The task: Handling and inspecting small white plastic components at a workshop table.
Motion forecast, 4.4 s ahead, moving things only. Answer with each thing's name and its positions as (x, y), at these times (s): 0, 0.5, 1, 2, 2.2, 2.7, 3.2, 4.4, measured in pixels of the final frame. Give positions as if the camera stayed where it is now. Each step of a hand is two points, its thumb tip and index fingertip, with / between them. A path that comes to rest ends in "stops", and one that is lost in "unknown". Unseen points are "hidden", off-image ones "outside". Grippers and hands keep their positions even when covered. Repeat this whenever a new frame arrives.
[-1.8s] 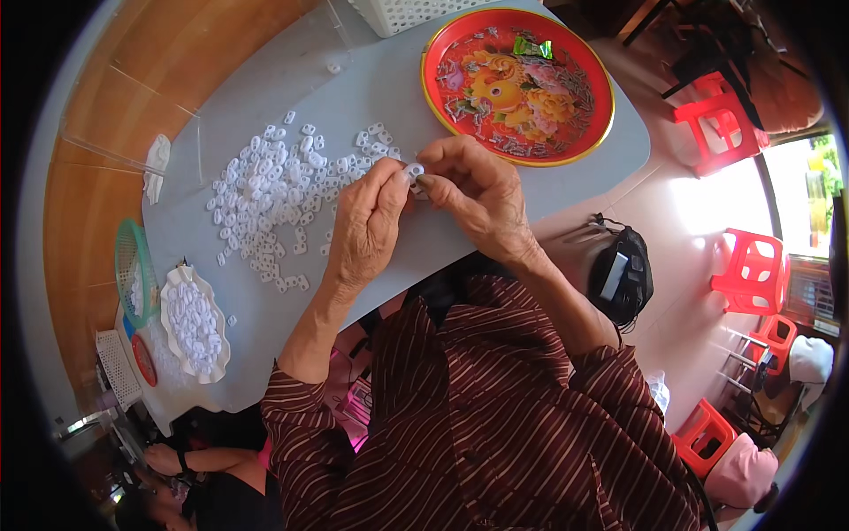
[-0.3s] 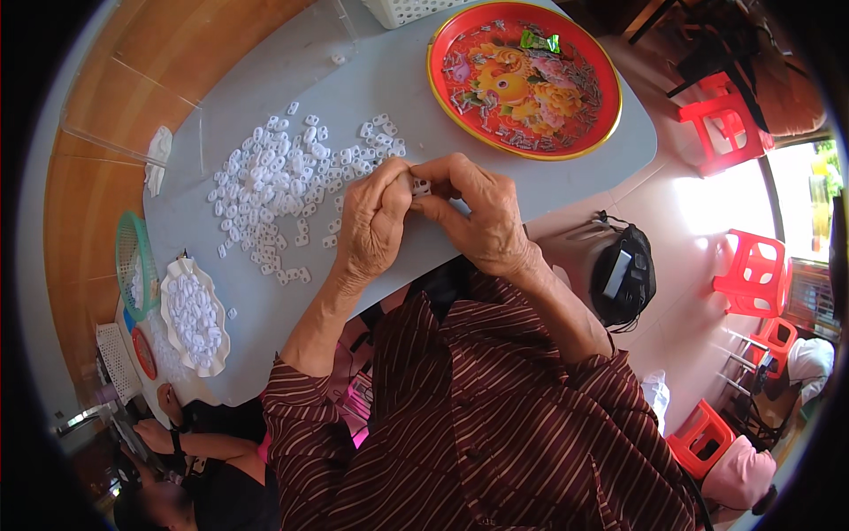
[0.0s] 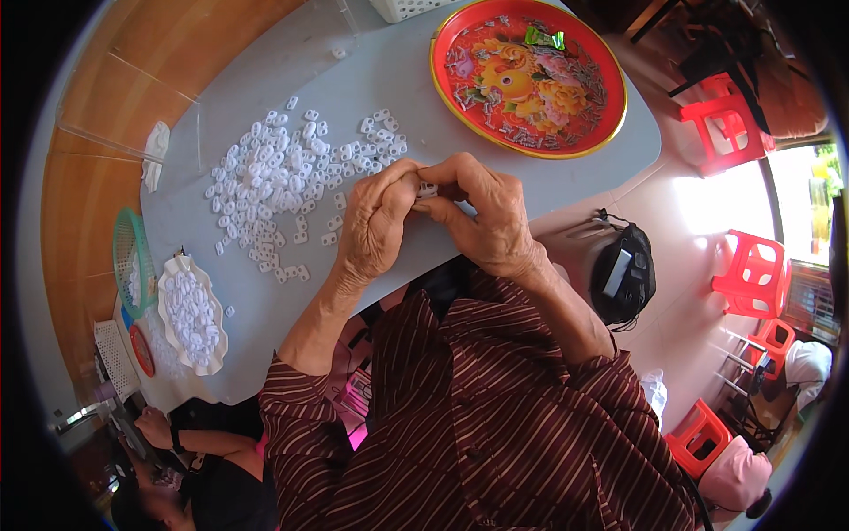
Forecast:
small white plastic buckle: (427, 190) (427, 183) (428, 179) (439, 164) hidden hidden hidden hidden
left hand: (408, 175)/(421, 176) (409, 167)/(417, 179) (408, 164)/(410, 176) (425, 167)/(428, 178) (367, 145)/(384, 150) (251, 132)/(273, 122) (224, 142)/(247, 131) (324, 128)/(323, 121)
right hand: (425, 204)/(431, 179) (427, 200)/(435, 178) (423, 196)/(433, 169) (443, 172)/(442, 156) outside (395, 11)/(392, 7) (332, 146)/(332, 137) (352, 126)/(357, 119)

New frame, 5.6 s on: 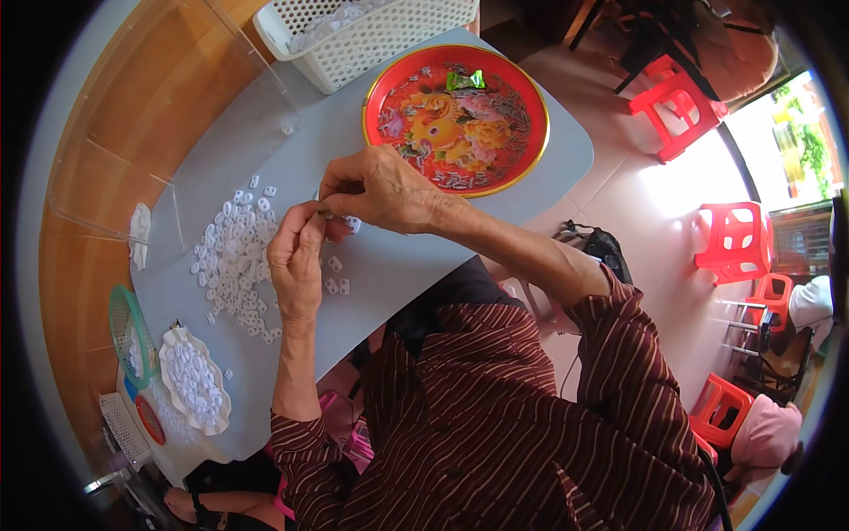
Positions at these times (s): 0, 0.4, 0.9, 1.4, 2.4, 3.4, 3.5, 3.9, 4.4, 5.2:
white two-hole plastic piece: (322, 215) (328, 225) (335, 228) (337, 228) (344, 230) (347, 232) (348, 232) (350, 232) (351, 232) (357, 231)
left hand: (318, 216)/(330, 209) (319, 225)/(331, 223) (326, 229)/(338, 229) (328, 230)/(338, 228) (335, 231)/(346, 233) unknown
right hand: (334, 204)/(335, 202) (428, 149)/(427, 144) (465, 142)/(459, 136) (466, 143)/(459, 140) (456, 137)/(448, 131) (466, 155)/(463, 149) (466, 156)/(464, 150) (464, 153)/(461, 149) (464, 153)/(462, 149) (458, 152)/(463, 142)

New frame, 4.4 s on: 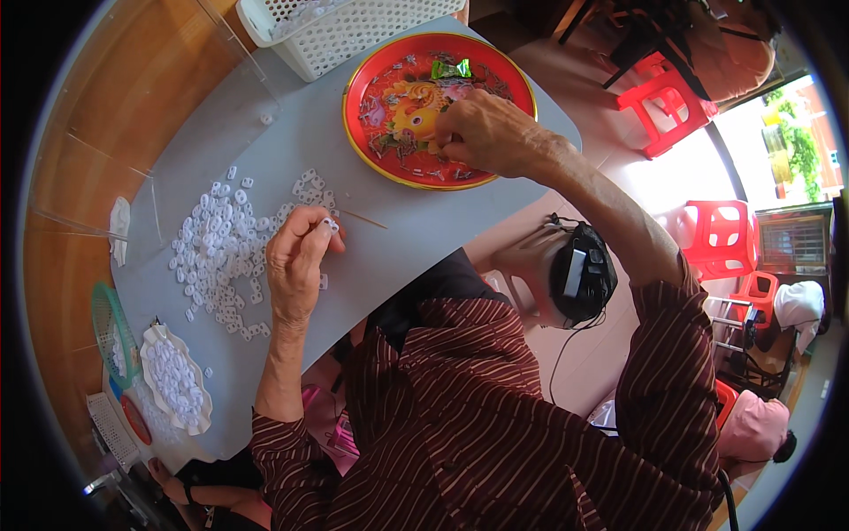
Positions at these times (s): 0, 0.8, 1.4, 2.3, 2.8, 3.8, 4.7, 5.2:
white two-hole plastic piece: (330, 224) (337, 223) (343, 224) (352, 237) (352, 231) (338, 214) (317, 204) hidden
left hand: (321, 225)/(334, 227) (331, 223)/(340, 226) (337, 226)/(348, 230) (342, 231)/(344, 237) (344, 228)/(353, 231) (334, 220)/(346, 217) (316, 213)/(326, 208) (254, 216)/(254, 203)
right hand: (449, 143)/(447, 139) (443, 142)/(448, 131) (369, 235)/(357, 228) (370, 232)/(356, 205) (361, 221)/(356, 217) (339, 204)/(353, 208) (322, 197)/(332, 206) (344, 213)/(348, 212)

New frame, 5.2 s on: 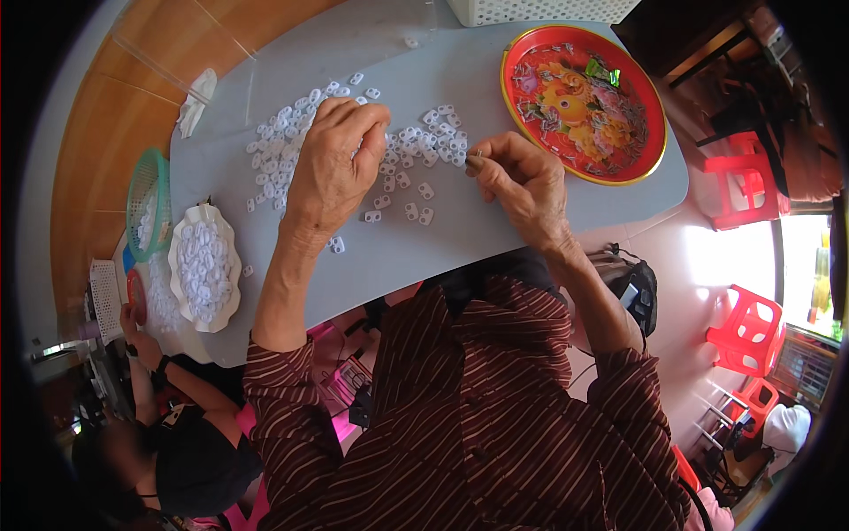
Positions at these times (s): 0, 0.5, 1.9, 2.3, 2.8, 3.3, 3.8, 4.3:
white plastic cap: hidden hidden (431, 131) (464, 156) (462, 158) (469, 141) (465, 140) (472, 145)
left hand: (377, 126)/(382, 113) (361, 139)/(369, 122) (424, 138)/(419, 129) (459, 166)/(466, 153) (446, 148)/(458, 147) (452, 134)/(466, 145) (452, 134)/(458, 146) (465, 140)/(464, 153)
right hand: (475, 159)/(475, 160) (470, 170)/(472, 169) (476, 162)/(475, 158) (481, 158)/(479, 157) (483, 158)/(479, 154) (486, 158)/(479, 148) (480, 164)/(482, 140) (487, 161)/(489, 139)

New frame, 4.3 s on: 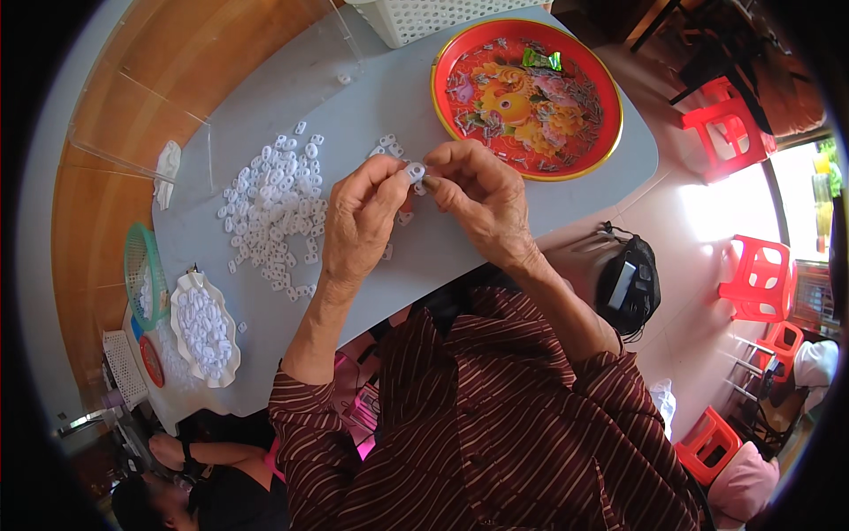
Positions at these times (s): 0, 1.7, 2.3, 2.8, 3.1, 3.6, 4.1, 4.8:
white plastic cap: (414, 173) (412, 191) (416, 198) (416, 193) (424, 177) hidden hidden hidden
left hand: (404, 171)/(409, 182) (401, 183)/(399, 194) (404, 190)/(410, 190) (406, 185)/(403, 199) (417, 186)/(415, 193) (409, 181)/(420, 194) (423, 186)/(423, 190) (420, 186)/(419, 192)
right hand: (432, 185)/(430, 162) (412, 213)/(425, 188) (416, 218)/(427, 193) (420, 202)/(423, 187) (438, 174)/(431, 166) outside/(419, 2) (342, 138)/(335, 139) (381, 128)/(377, 123)

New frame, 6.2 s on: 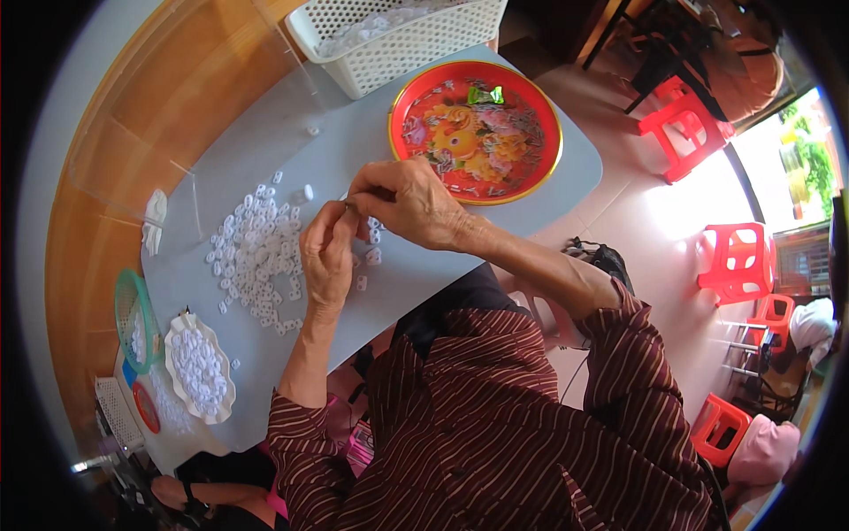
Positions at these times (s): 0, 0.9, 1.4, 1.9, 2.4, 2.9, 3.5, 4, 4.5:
white two-hole plastic piece: (348, 206) (368, 224) (367, 226) (372, 226) (377, 225) (378, 226) (375, 233) (381, 235) (381, 237)
left hand: (348, 211)/(358, 222) (364, 226)/(369, 229) (359, 229)/(370, 233) (363, 230)/(372, 233) (368, 229)/(373, 232) (371, 228)/(377, 232) (367, 227)/(374, 238) (372, 232)/(377, 239) (373, 234)/(375, 243)
right hand: (363, 201)/(363, 198) (445, 143)/(447, 139) (487, 146)/(479, 141) (492, 149)/(479, 150) (481, 161)/(480, 158) (468, 158)/(474, 147) (393, 236)/(387, 229) (390, 216)/(387, 205) (391, 221)/(390, 204)

